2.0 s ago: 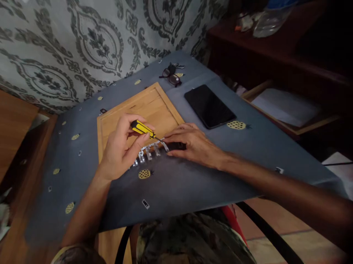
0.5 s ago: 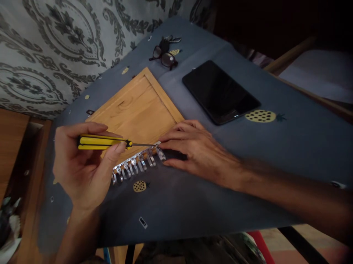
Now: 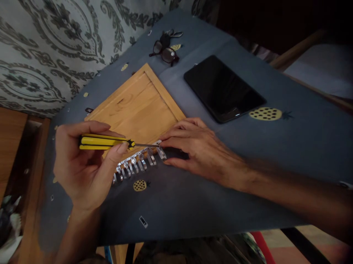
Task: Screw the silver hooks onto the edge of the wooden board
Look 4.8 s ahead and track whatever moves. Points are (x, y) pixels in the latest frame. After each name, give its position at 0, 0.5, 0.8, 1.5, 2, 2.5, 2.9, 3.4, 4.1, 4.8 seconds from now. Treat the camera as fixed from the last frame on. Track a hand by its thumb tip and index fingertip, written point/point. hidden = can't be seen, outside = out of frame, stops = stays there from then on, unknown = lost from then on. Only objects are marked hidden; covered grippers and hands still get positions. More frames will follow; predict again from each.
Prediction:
yellow and black screwdriver: (114, 143) (115, 144) (115, 145) (117, 142) (119, 147) (118, 143) (119, 143) (119, 141) (121, 137) (124, 142)
left hand: (129, 143)/(105, 126) (130, 146)/(105, 128) (129, 146)/(107, 126) (131, 148)/(104, 122) (133, 148)/(113, 129) (130, 148)/(104, 114) (132, 147)/(107, 115) (132, 144)/(108, 118) (131, 142)/(111, 113) (133, 147)/(111, 115)

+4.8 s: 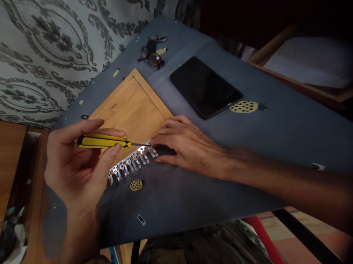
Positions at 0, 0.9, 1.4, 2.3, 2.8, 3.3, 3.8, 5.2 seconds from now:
yellow and black screwdriver: (111, 142) (111, 141) (112, 142) (111, 141) (110, 143) (109, 144) (89, 143) (108, 143)
left hand: (122, 147)/(96, 119) (124, 142)/(95, 114) (123, 142)/(95, 116) (124, 143)/(98, 115) (123, 146)/(101, 118) (122, 146)/(94, 116) (106, 143)/(72, 112) (123, 145)/(83, 112)

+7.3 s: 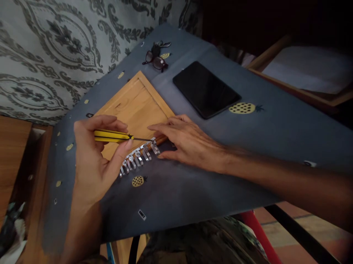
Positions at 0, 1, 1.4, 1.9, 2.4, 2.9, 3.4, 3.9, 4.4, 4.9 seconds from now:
left hand: (130, 144)/(113, 119) (134, 139)/(117, 128) (126, 135)/(109, 129) (129, 134)/(114, 129) (128, 134)/(115, 129) (127, 140)/(115, 122) (129, 136)/(116, 125) (128, 142)/(118, 126) (128, 141)/(119, 126) (124, 133)/(117, 130)
right hand: (159, 153)/(148, 132) (158, 153)/(148, 136) (158, 153)/(148, 135) (158, 154)/(149, 137) (158, 154)/(149, 136) (157, 154)/(149, 136) (158, 154)/(149, 136) (158, 153)/(148, 137) (159, 153)/(150, 139) (158, 154)/(150, 139)

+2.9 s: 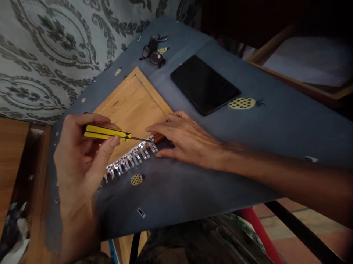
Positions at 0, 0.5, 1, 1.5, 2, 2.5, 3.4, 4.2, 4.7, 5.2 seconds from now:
left hand: (123, 139)/(109, 120) (124, 135)/(111, 123) (124, 141)/(113, 124) (124, 139)/(114, 124) (120, 131)/(112, 128) (95, 110)/(109, 122) (68, 77)/(106, 116) (86, 90)/(108, 124) unknown

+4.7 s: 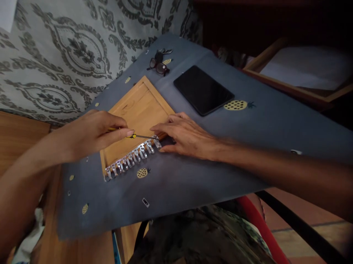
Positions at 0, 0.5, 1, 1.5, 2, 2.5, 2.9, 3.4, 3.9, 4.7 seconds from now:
yellow and black screwdriver: (128, 132) (128, 133) (128, 130) (127, 129) (124, 126) (123, 127) (126, 128) (127, 129) (129, 129) (133, 126)

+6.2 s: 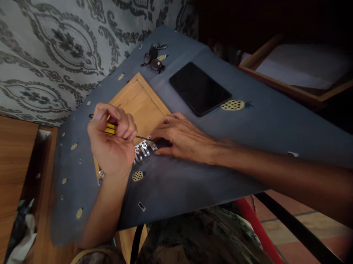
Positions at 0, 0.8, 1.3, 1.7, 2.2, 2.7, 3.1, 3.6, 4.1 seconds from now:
yellow and black screwdriver: (122, 132) (120, 132) (119, 136) (114, 135) (120, 132) (122, 132) (125, 130) (127, 134) (121, 138)
left hand: (110, 105)/(117, 125) (99, 104)/(113, 122) (99, 108)/(114, 129) (83, 106)/(101, 125) (94, 104)/(110, 124) (107, 95)/(118, 117) (106, 97)/(129, 115) (100, 114)/(116, 137) (91, 113)/(113, 138)
right hand: (156, 152)/(152, 144) (157, 152)/(152, 144) (157, 151)/(152, 144) (157, 150)/(154, 144) (158, 150)/(150, 138) stops

